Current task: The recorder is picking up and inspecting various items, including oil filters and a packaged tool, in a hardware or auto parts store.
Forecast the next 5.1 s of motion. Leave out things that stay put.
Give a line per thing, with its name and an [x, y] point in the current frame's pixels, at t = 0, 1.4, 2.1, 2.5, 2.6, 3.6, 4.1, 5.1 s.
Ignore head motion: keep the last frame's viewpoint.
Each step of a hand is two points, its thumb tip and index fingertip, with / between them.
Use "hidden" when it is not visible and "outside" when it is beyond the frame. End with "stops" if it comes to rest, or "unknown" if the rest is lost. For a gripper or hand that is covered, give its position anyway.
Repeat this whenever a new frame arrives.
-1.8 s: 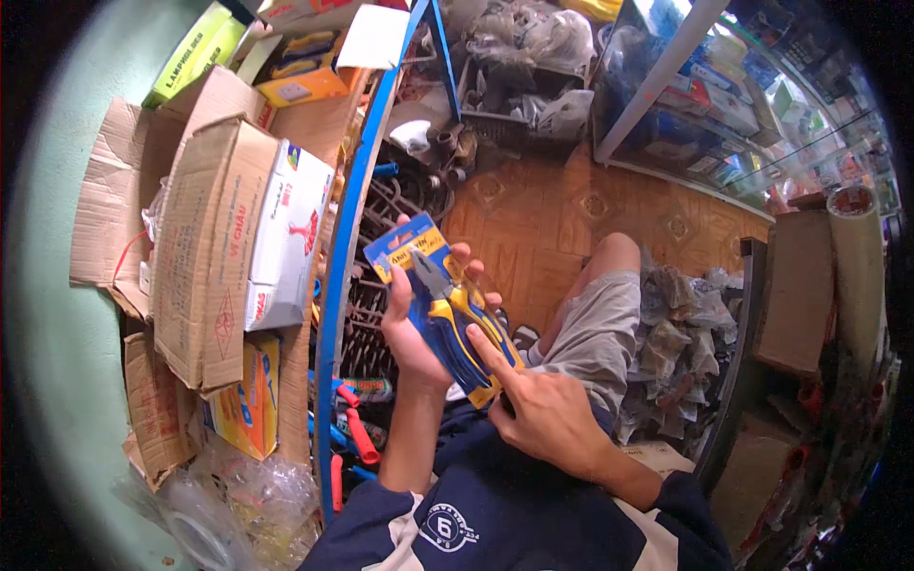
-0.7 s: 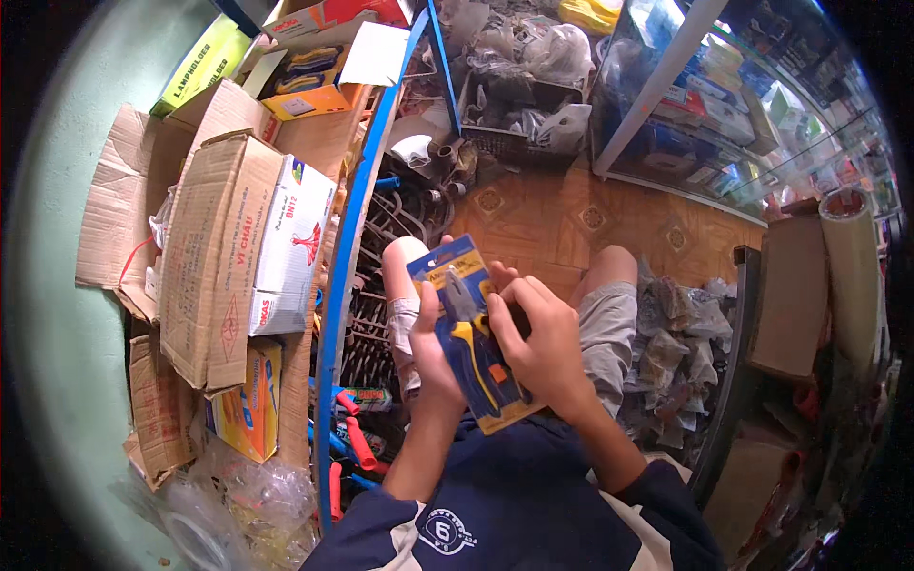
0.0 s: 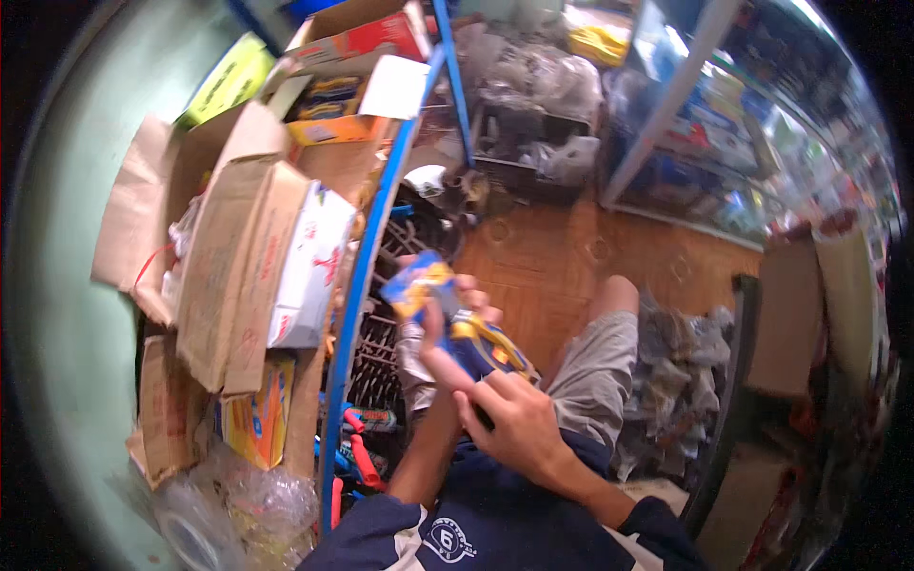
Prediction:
packaged blue and yellow pliers: [460, 328] [248, 440] stops
packaged blue and yellow pliers: [328, 97] [328, 97] hidden hidden hidden [401, 128] [568, 357] [504, 360]
black cloth: [483, 411] [513, 358] [514, 356] [506, 354] [515, 354] [521, 355] [601, 388] [470, 330]
left hand: [420, 304]/[457, 280] [158, 372]/[155, 363] [358, 119]/[346, 87] [341, 125]/[327, 113] [353, 117]/[341, 105] [402, 228]/[408, 172] [536, 428]/[528, 357] [480, 328]/[515, 328]
right hand: [468, 392]/[484, 395] [505, 354]/[514, 355] [509, 354]/[515, 354] [498, 350]/[505, 350] [504, 351]/[512, 352] [516, 338]/[519, 341] [614, 332]/[592, 337] [472, 348]/[474, 326]

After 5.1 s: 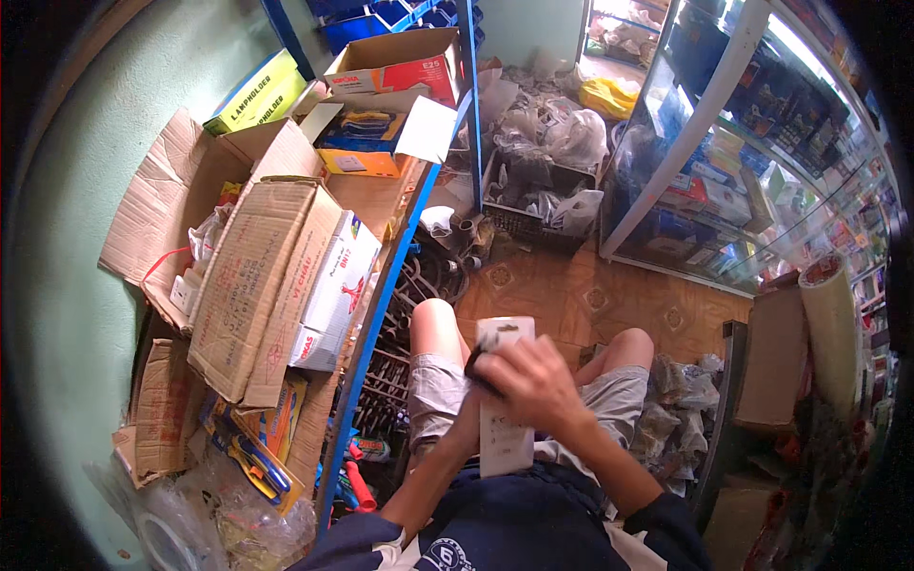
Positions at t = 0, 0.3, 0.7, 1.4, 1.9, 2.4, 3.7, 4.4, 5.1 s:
packaged blue and yellow pliers: [506, 397] [507, 398] [499, 408] [494, 394] [492, 382] [508, 404] [468, 341] [471, 366] [451, 352]
black cloth: [481, 365] [479, 362] [490, 354] [482, 385] [474, 386] [494, 359] [538, 397] [529, 385] [511, 388]
left hand: [485, 365]/[517, 367] [476, 367]/[514, 368] [473, 376]/[505, 374] [499, 382]/[526, 387] [470, 371]/[498, 367] [480, 369]/[507, 362] [442, 323]/[472, 314] [443, 344]/[480, 337] [427, 336]/[465, 326]
right hand: [481, 383]/[485, 362] [475, 373]/[487, 360] [490, 350]/[503, 344] [471, 392]/[488, 386] [471, 396]/[485, 388] [481, 377]/[492, 368] [526, 389]/[536, 390] [519, 373]/[531, 376] [504, 371]/[516, 375]

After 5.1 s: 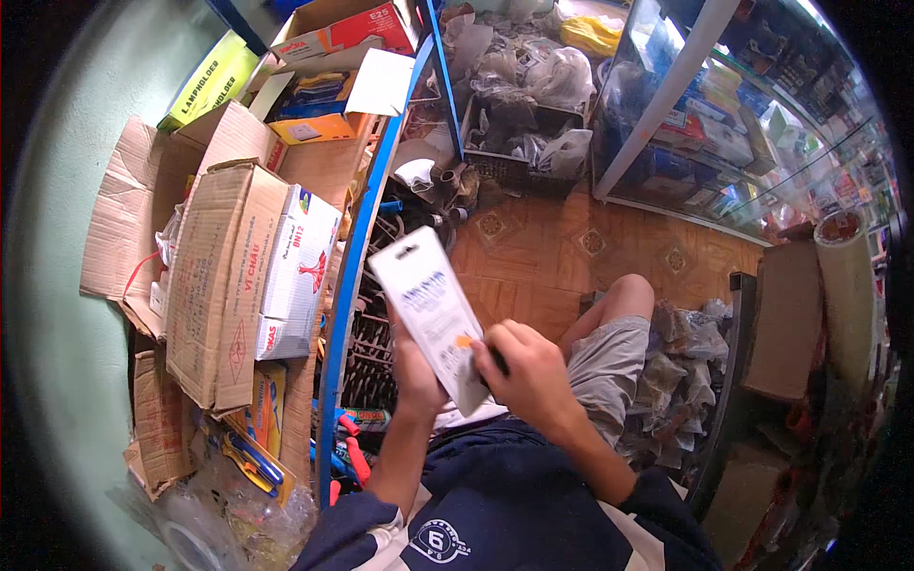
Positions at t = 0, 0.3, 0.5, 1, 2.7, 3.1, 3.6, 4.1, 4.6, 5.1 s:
packaged blue and yellow pliers: [434, 318] [447, 342] [480, 395] [480, 371] [465, 331] [458, 352] [480, 350] [470, 374] [479, 390] [457, 393]
black cloth: [496, 358] [606, 380] [610, 379] [474, 409] [478, 406] [520, 387] [548, 391] [474, 321] [494, 311] [490, 316]
left hand: [403, 306]/[443, 290] [416, 324]/[458, 314] [450, 365]/[492, 359] [445, 353]/[480, 339] [431, 335]/[456, 312] [421, 330]/[458, 316] [413, 325]/[459, 312] [447, 330]/[454, 297] [460, 354]/[502, 381] [444, 380]/[491, 386]
right hand: [486, 340]/[501, 343] [627, 329]/[618, 340] [627, 339]/[614, 348] [456, 400]/[482, 396] [452, 405]/[475, 400] [500, 378]/[520, 381] [505, 399]/[511, 396] [451, 311]/[478, 298] [460, 301]/[481, 291] [470, 299]/[493, 303]

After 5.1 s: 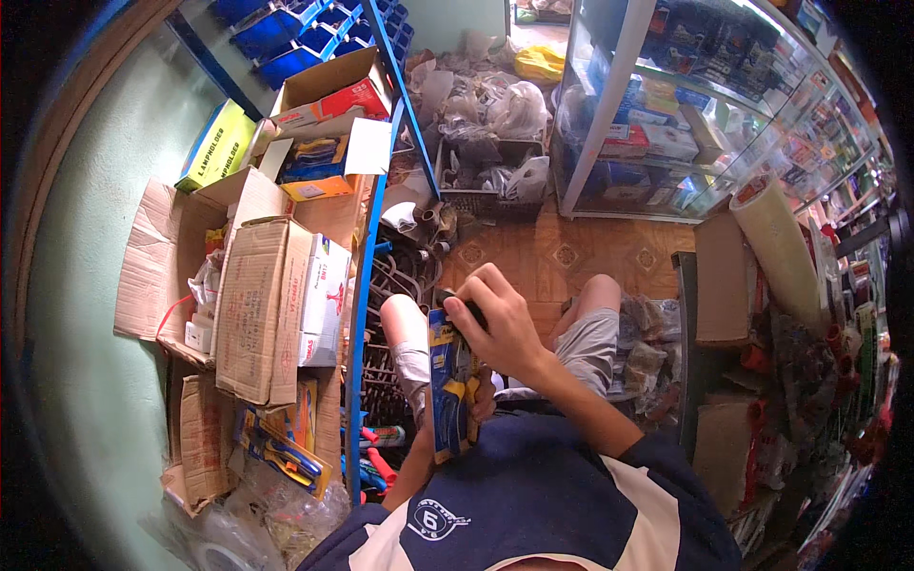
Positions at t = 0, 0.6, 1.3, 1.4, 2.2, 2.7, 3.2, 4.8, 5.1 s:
packaged blue and yellow pliers: [454, 381] [467, 397] [465, 375] [460, 373] [458, 363] [450, 356] [451, 352] [404, 350] [408, 355]
black cloth: [466, 308] [449, 375] [456, 323] [474, 340] [488, 358] [489, 354] [447, 328] [491, 381] [489, 370]
left hand: [443, 372]/[480, 372] [427, 370]/[439, 352] [431, 345]/[458, 331] [428, 344]/[460, 331] [426, 329]/[462, 318] [414, 327]/[428, 301] [425, 325]/[433, 302] [351, 313]/[383, 296] [350, 322]/[401, 316]
right hand: [450, 298]/[467, 300] [452, 387]/[444, 372] [459, 332]/[464, 322] [463, 346]/[470, 339] [468, 327]/[484, 337] [461, 331]/[484, 333] [441, 307]/[458, 304] [468, 403]/[459, 360] [473, 402]/[467, 363]

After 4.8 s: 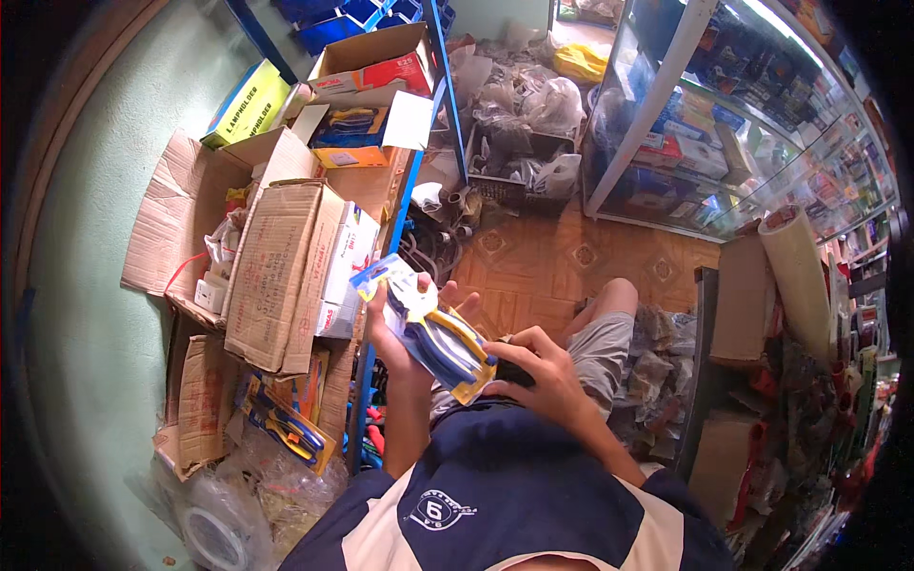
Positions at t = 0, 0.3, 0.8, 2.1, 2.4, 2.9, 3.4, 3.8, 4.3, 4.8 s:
packaged blue and yellow pliers: [427, 328] [430, 334] [428, 323] [416, 326] [432, 340] [440, 343] [453, 346] [444, 338] [447, 341] [450, 333]
black cloth: [513, 370] [512, 358] [463, 351] [460, 339] [488, 332] [491, 326] [490, 290] [509, 338] [484, 362] [502, 357]
left hand: [376, 284]/[412, 271] [375, 293]/[428, 294] [397, 294]/[417, 271] [392, 306]/[417, 308] [404, 321]/[418, 304] [437, 345]/[435, 312] [447, 333]/[414, 288] [406, 303]/[416, 278] [418, 299]/[441, 284] [419, 307]/[434, 272]
right hand: [486, 390]/[484, 345] [491, 389]/[491, 348] [444, 379]/[464, 364] [437, 332]/[458, 330] [470, 297]/[480, 307] [489, 290]/[494, 303] [483, 268]/[490, 273] [527, 273]/[513, 292] [477, 353]/[485, 350] [482, 329]/[490, 330]

